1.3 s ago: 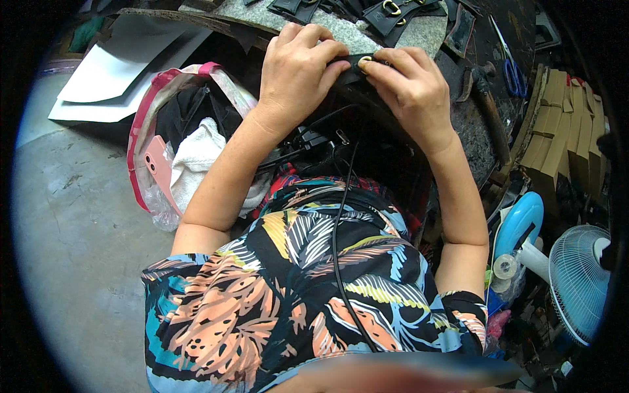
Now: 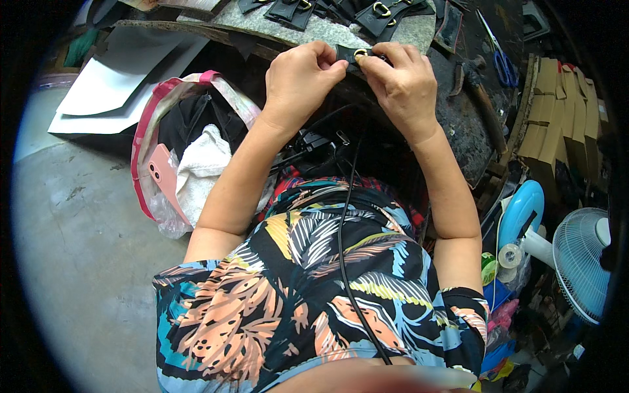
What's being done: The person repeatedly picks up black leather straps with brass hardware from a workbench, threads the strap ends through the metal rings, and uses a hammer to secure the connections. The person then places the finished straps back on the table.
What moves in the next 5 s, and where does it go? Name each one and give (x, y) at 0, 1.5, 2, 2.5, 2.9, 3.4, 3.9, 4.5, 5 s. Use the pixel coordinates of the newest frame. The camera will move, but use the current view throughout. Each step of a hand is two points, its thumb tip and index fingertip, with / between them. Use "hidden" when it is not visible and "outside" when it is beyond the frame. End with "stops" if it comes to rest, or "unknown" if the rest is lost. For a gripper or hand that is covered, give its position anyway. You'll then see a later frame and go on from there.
black leather strap with brass horsebit: (370, 59) (382, 53) (390, 59) (399, 54) (399, 54) (398, 49) (391, 33) (386, 41) (386, 41)
black leather strap with brass horsebit: (449, 27) (449, 27) (449, 27) (449, 27) (449, 27) (449, 27) (451, 24) (392, 75) (389, 77)
hammer with wooden handle: (479, 98) (470, 72) (452, 74) (387, 69) (392, 78) (484, 118) stops
left hand: (345, 64)/(328, 61) (376, 63)/(378, 55) (364, 70)/(364, 51) (295, 37)/(295, 27) (311, 38)/(315, 26) (392, 63)/(408, 53) (390, 48)/(403, 42) (359, 65)/(362, 59) (394, 72)/(390, 65)
right hand: (368, 68)/(364, 58) (449, 86)/(462, 63) (446, 88)/(457, 67) (386, 81)/(390, 54) (387, 94)/(394, 65) (478, 122)/(487, 110) (441, 39)/(442, 31) (437, 53)/(427, 51) (419, 53)/(407, 28)

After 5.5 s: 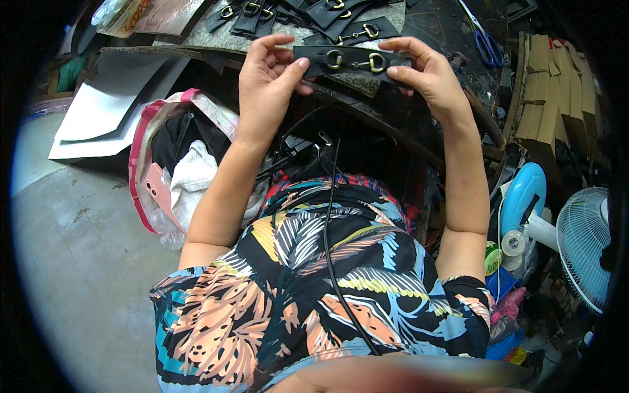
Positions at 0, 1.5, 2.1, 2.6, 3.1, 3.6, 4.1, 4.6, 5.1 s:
black leather strap with brass horsebit: (354, 64) (372, 62) (342, 65) (344, 63) (332, 61) (322, 58) stops
left hand: (302, 58)/(288, 35) (370, 72)/(369, 55) (323, 76)/(321, 53) (296, 73)/(287, 62) (308, 62)/(310, 53) (323, 64)/(316, 55) (309, 63)/(306, 56) (301, 55)/(296, 48) (311, 60)/(317, 57)
right hand: (385, 71)/(379, 51) (387, 54)/(387, 46) (371, 61)/(373, 45) (364, 57)/(362, 44) (335, 73)/(333, 60) (325, 64)/(332, 59) (329, 64)/(331, 59) (335, 62)/(330, 51) (326, 50)/(328, 43)

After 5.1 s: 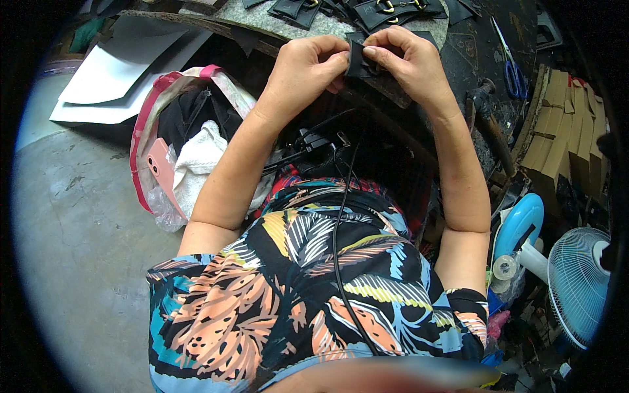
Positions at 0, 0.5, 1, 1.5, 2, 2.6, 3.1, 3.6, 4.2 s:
black leather strap with brass horsebit: (366, 61) (364, 61) (379, 63) (382, 64) (382, 62) (379, 67) (377, 68) (378, 77) (365, 64)
left hand: (347, 58)/(352, 56) (344, 48)/(351, 53) (354, 53)/(364, 52) (359, 53)/(368, 53) (360, 49)/(369, 49) (363, 64)/(360, 60) (356, 62)/(348, 34) (350, 62)/(353, 39) (355, 60)/(354, 35)
right hand: (363, 51)/(365, 44) (364, 51)/(365, 41) (372, 78)/(373, 43) (373, 75)/(374, 45) (373, 67)/(382, 55) (368, 70)/(375, 57) (367, 74)/(376, 60) (365, 82)/(378, 65) (372, 72)/(375, 65)

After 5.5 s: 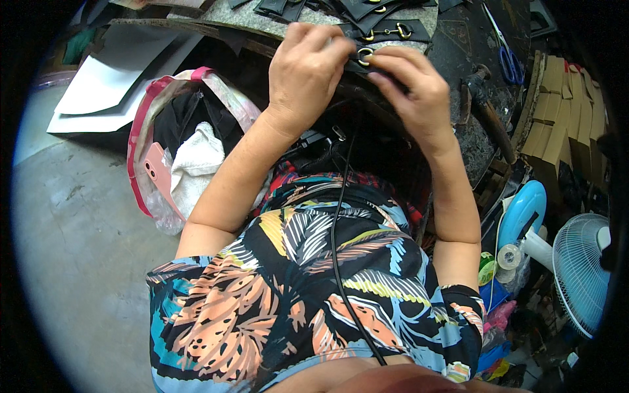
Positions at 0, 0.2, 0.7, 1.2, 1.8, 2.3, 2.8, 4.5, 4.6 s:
black leather strap with brass horsebit: (374, 64) (386, 67) (377, 60) (403, 56) (379, 55) (380, 53) (386, 64) (411, 81) (412, 81)
hammer with wooden handle: (485, 109) (485, 109) (485, 109) (485, 109) (490, 105) (479, 92) (467, 91) (482, 124) (481, 129)
left hand: (341, 56)/(352, 39) (341, 64)/(350, 51) (355, 72)/(354, 51) (398, 65)/(400, 54) (373, 68)/(369, 55) (375, 65)/(376, 47) (339, 83)/(345, 61) (380, 73)/(390, 52) (381, 75)/(396, 51)
right hand: (372, 75)/(373, 60) (435, 73)/(442, 55) (419, 54)/(418, 39) (407, 57)/(414, 40) (488, 115)/(494, 102) (471, 100)/(479, 79) (466, 100)/(474, 82) (472, 115)/(481, 99) (462, 110)/(472, 94)

